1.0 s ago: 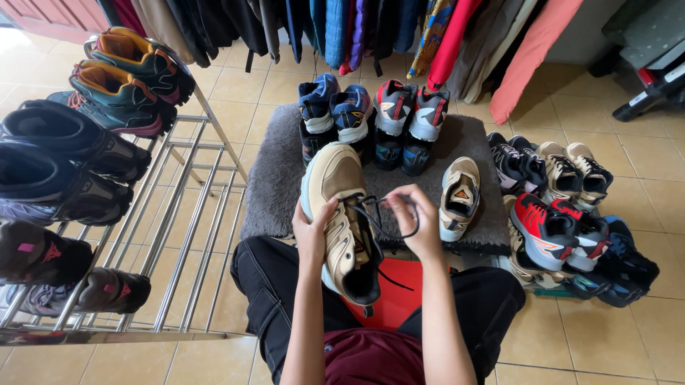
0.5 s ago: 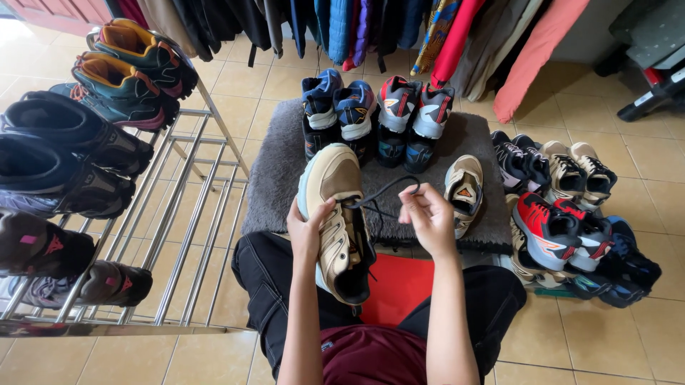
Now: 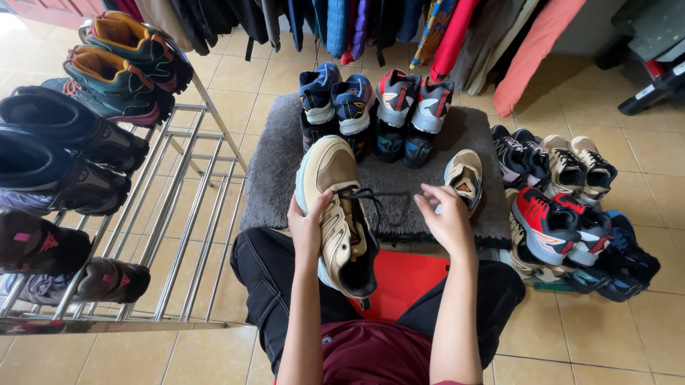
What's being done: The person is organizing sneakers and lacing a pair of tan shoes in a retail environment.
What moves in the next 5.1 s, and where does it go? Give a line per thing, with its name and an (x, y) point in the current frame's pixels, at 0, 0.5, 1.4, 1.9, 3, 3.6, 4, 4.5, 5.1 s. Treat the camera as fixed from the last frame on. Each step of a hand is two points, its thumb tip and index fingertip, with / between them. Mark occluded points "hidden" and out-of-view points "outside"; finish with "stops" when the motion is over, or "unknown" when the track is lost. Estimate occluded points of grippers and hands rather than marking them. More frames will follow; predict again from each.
tan sneaker: (337, 216) (344, 217) (335, 216) (342, 217) (336, 211) (343, 209) (342, 208) (351, 214) (352, 215)
black shoelace: (375, 197) (366, 194) (374, 202) (363, 196) (362, 188) (362, 189) (366, 184) (370, 190) (370, 191)
left hand: (338, 189)/(317, 181) (348, 188)/(323, 179) (335, 190)/(320, 184) (344, 190)/(319, 179) (340, 184)/(317, 185) (343, 182)/(318, 183) (337, 182)/(318, 182) (353, 186)/(331, 181) (350, 186)/(331, 182)
right hand: (417, 196)/(421, 187) (378, 202)/(373, 193) (398, 200)/(394, 203) (377, 204)/(376, 204) (365, 198)/(367, 194) (358, 202)/(362, 204) (380, 192)/(372, 190) (380, 191)/(379, 191) (376, 191)/(382, 192)

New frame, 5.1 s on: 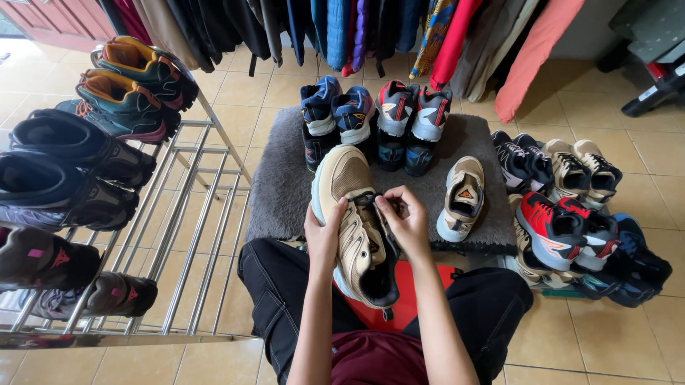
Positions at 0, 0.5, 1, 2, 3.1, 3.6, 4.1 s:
tan sneaker: (352, 225) (357, 223) (321, 212) (339, 226) (350, 227) stops
black shoelace: (370, 200) (378, 201) (397, 261) (366, 207) (378, 201) (360, 208) (386, 198)
left hand: (349, 196)/(331, 193) (358, 195)/(339, 191) (309, 194)/(288, 196) (339, 197)/(320, 192) (357, 201)/(337, 199) (349, 200)/(328, 200) (341, 202)/(332, 202)
right hand: (376, 200)/(382, 201) (391, 190)/(390, 188) (378, 209)/(377, 220) (365, 211)/(359, 203) (398, 193)/(397, 199) (354, 208)/(350, 206) (409, 189)/(403, 190)

